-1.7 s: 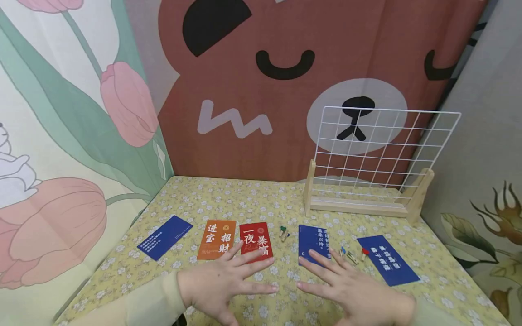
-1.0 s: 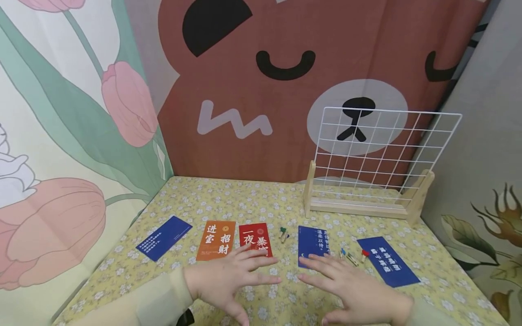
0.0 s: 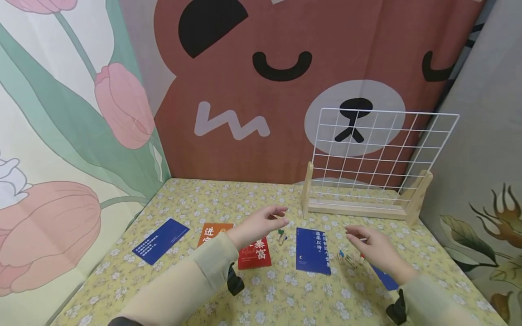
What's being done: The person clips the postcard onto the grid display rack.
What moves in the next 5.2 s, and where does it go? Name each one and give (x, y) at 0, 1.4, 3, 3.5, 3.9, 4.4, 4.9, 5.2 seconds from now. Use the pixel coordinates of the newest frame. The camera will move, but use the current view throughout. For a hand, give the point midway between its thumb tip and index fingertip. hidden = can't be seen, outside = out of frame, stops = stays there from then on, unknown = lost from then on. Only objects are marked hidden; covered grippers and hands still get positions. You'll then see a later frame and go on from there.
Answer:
white wire grid rack with wooden base: (371, 167) (373, 166) (374, 167) (370, 165) (364, 165) (353, 165) (339, 165) (331, 166)
left hand: (291, 216) (312, 186) (313, 181) (310, 180) (305, 179) (295, 178) (283, 178) (275, 178)
right hand: (347, 232) (409, 195) (427, 182) unknown

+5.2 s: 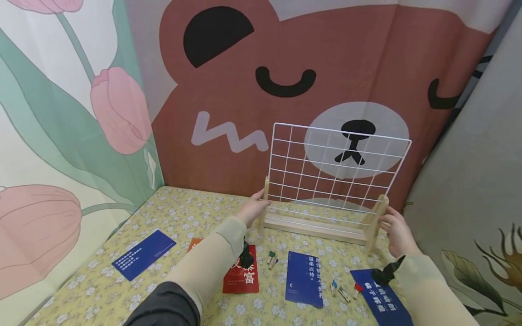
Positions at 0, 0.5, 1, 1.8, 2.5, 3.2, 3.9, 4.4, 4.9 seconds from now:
white wire grid rack with wooden base: (328, 187) (313, 186) (298, 183) (283, 182) (283, 186) (285, 190) stops
left hand: (270, 194) (256, 193) (242, 192) (228, 194) (224, 200) (223, 204) (222, 211) (217, 226) (231, 246)
right hand: (388, 211) (372, 209) (358, 208) (343, 209) (346, 215) (349, 218) (345, 225) (325, 244) (290, 255)

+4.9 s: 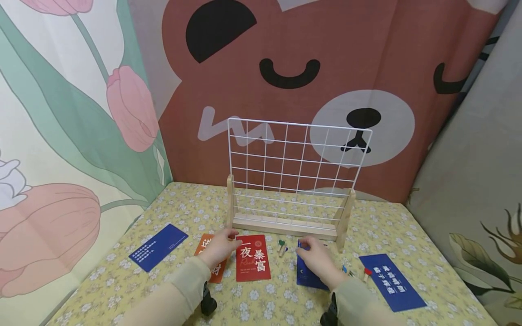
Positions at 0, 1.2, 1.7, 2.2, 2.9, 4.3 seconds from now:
red postcard: (253, 257) (253, 260) (254, 263) (255, 259) (253, 253) (250, 221)
clothespin with green heart: (281, 244) (281, 243) (279, 242) (280, 245) (278, 246) (282, 201)
left hand: (242, 237) (247, 249) (246, 246) (244, 234) (242, 229) (239, 199)
right hand: (300, 244) (279, 244) (278, 243) (280, 244) (278, 246) (284, 198)

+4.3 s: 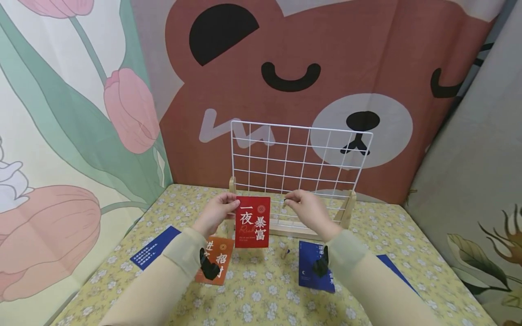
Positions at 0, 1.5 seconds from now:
red postcard: (253, 222) (251, 172)
clothespin with green heart: (285, 202) (271, 148)
left hand: (241, 201) (239, 152)
right hand: (287, 200) (274, 144)

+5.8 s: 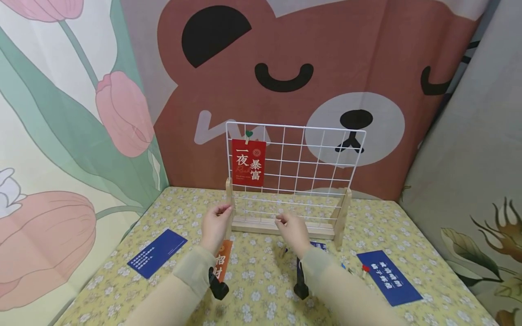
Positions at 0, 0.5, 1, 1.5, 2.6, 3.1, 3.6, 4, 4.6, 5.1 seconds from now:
orange postcard: (219, 262) (219, 262) (219, 262) (212, 262) (214, 262) (214, 262) (215, 261) (218, 259) (240, 247) (264, 228)
clothespin with blue heart: (285, 252) (285, 252) hidden hidden (284, 245) (282, 245) (282, 240) (283, 237) (286, 226) (297, 211)
left hand: (233, 206) (224, 224) (211, 237) (205, 242) (207, 243) (209, 245) (209, 239) (211, 233) (226, 223) (247, 210)
right hand: (277, 220) (282, 236) (283, 246) (280, 248) (283, 248) (283, 246) (282, 241) (283, 236) (287, 224) (299, 208)

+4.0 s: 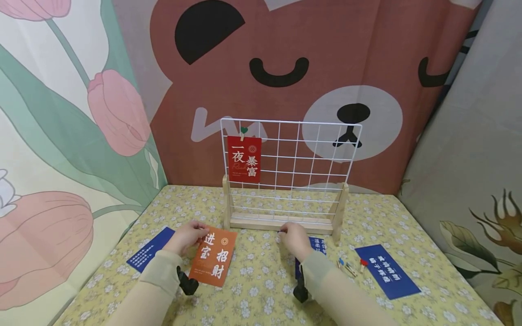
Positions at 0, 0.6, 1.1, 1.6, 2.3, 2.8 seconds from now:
orange postcard: (213, 256) (234, 244) (256, 225) (273, 213) (282, 189) (283, 176)
clothespin with blue heart: (280, 234) (283, 222) (293, 207) (303, 191) (304, 165) (302, 149)
left hand: (209, 231) (224, 221) (244, 207) (261, 193) (269, 171) (270, 159)
right hand: (281, 232) (284, 220) (296, 204) (304, 186) (307, 162) (306, 144)

